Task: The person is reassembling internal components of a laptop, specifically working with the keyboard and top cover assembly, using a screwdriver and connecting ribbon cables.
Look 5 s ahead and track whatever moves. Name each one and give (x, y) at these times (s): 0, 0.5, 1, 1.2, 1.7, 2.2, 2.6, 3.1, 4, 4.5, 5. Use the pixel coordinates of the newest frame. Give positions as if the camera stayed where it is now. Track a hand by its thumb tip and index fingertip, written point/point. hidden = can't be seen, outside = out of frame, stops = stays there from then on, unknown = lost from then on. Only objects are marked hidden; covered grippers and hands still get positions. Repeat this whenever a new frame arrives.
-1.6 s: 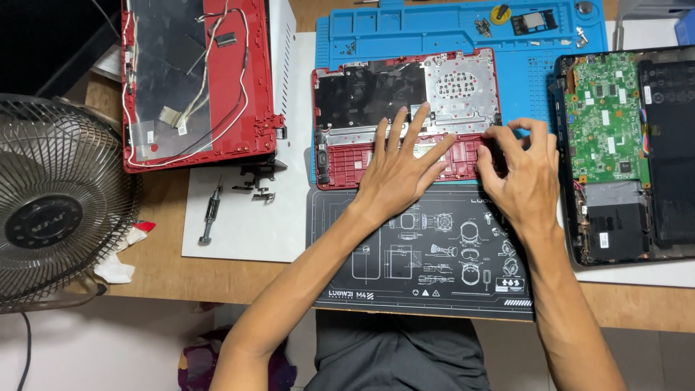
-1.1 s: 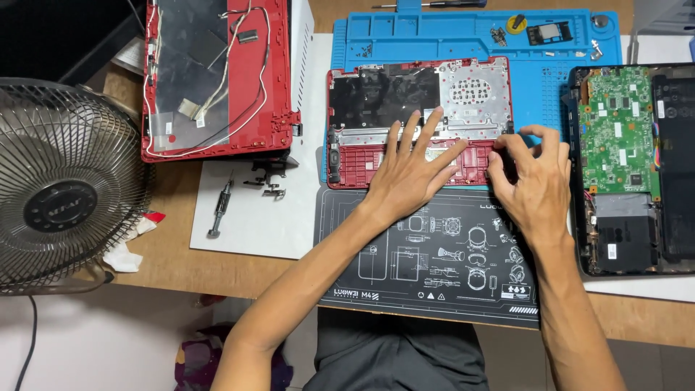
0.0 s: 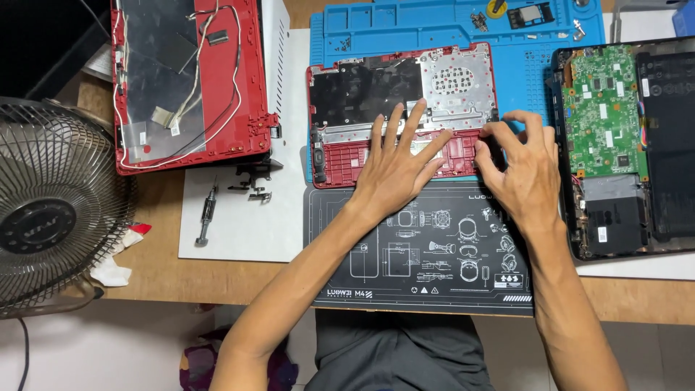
left hand: (444, 162)/(449, 134) (443, 162)/(450, 135) (443, 162)/(448, 134) (443, 162)/(449, 134) (442, 162)/(449, 133) (440, 164)/(444, 137) (440, 165)/(445, 136) (441, 164)/(443, 140) (436, 161)/(427, 148) (405, 137)/(400, 132) (360, 119)/(345, 109)
right hand: (479, 145)/(486, 136) (480, 145)/(489, 134) (479, 146)/(485, 137) (479, 148)/(479, 137) (486, 140)/(484, 125) (478, 140)/(482, 129) (479, 141)/(483, 130) (525, 145)/(510, 115) (480, 140)/(488, 128) stops

